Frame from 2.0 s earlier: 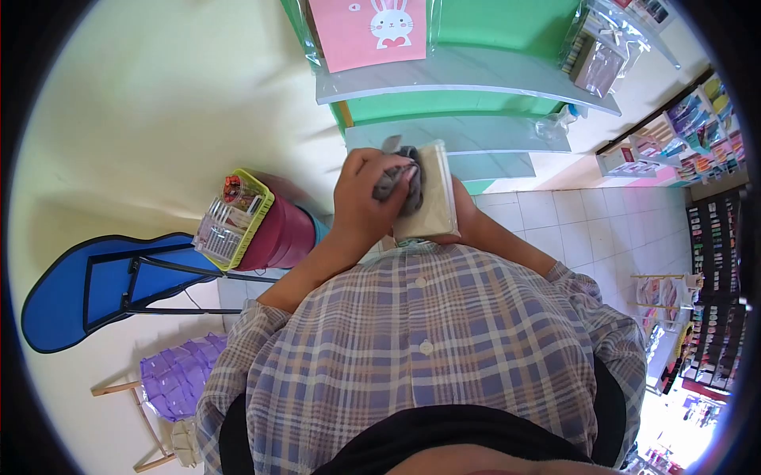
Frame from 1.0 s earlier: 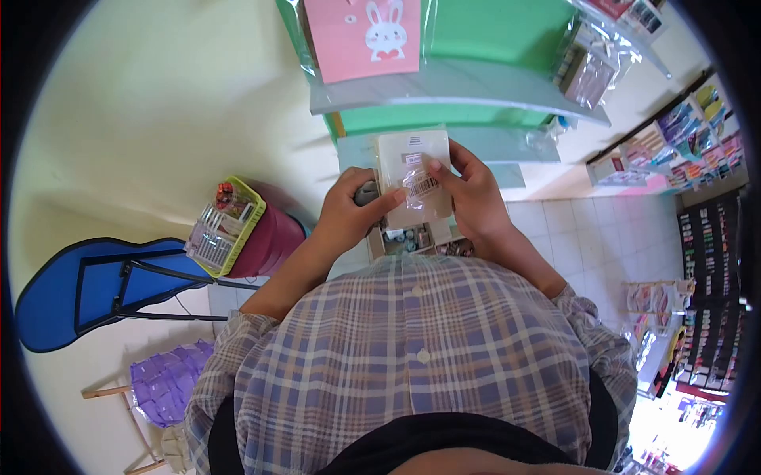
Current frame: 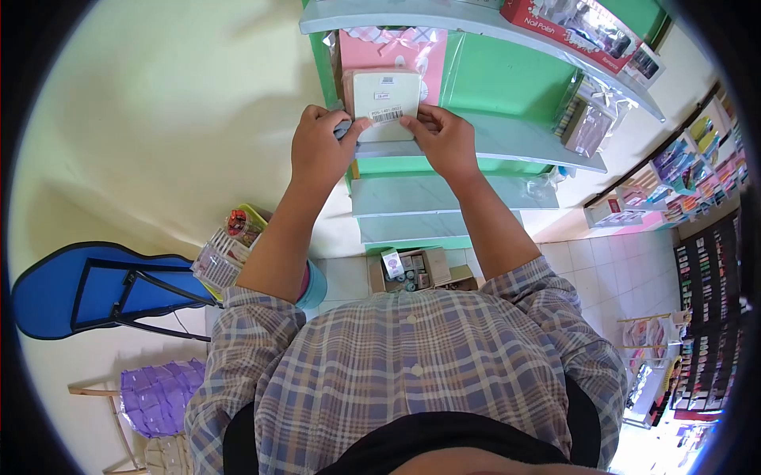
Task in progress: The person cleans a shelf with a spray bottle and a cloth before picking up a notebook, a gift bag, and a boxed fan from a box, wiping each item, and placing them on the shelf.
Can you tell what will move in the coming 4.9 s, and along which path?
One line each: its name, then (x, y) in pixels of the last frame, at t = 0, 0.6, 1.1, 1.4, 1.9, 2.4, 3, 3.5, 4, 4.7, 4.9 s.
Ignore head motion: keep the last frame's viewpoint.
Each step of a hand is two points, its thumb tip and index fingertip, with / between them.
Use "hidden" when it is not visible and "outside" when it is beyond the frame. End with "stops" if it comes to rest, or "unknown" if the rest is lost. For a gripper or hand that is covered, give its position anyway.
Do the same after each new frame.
cream notebook in plastic wrap: (385, 106) (395, 108) (397, 110) (399, 110) (401, 111) (274, 146) stops
grey cleaning cloth: (341, 127) (316, 175) (390, 206) (395, 205) (395, 208) (388, 218) (349, 318) (335, 361) (343, 354) (345, 374) (346, 379)
left hand: (367, 127)/(347, 123) (315, 136)/(307, 133) (403, 174)/(375, 126) (408, 175)/(376, 128) (403, 181)/(379, 137) (389, 191)/(386, 182) (352, 304)/(349, 304) (333, 345)/(326, 347) (352, 354)/(345, 357) (331, 370)/(328, 370) (355, 375)/(350, 366)
right hand: (404, 122)/(412, 112) (416, 125)/(424, 117) (421, 131)/(429, 117) (425, 136)/(431, 118) (431, 137)/(438, 122) (451, 171)/(458, 159) (484, 330)/(488, 328) (502, 357)/(507, 357) (496, 359)/(501, 362) (471, 331)/(483, 334) (439, 316)/(445, 316)

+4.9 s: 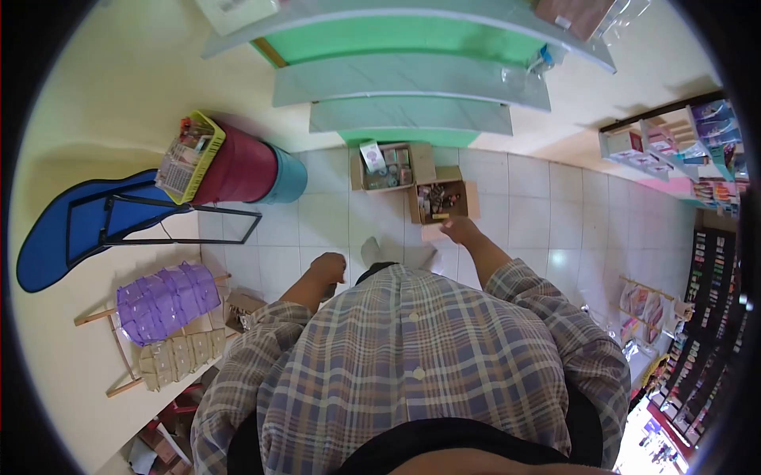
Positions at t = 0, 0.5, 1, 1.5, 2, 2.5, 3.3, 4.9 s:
grey cleaning cloth: (329, 289) (382, 311) (372, 250) (398, 205) (403, 222) (401, 220) (321, 152) outside
boxed mini fan: (372, 156) (372, 156) (372, 156) (372, 156) (379, 166) (380, 163) (98, 45) hidden
left hand: (339, 285)/(335, 274) (413, 296)/(400, 291) (390, 232)/(377, 214) (401, 179)/(383, 166) (401, 197)/(400, 186) (396, 189)/(399, 185) (293, 120)/(283, 111) (478, 50)/(497, 6)
right hand: (438, 229)/(444, 230) (462, 267)/(469, 265) (418, 221)/(426, 219) (416, 173)/(423, 151) (409, 187)/(417, 167) (413, 178)/(416, 174) (446, 139)/(365, 164) (484, 47)/(385, 27)

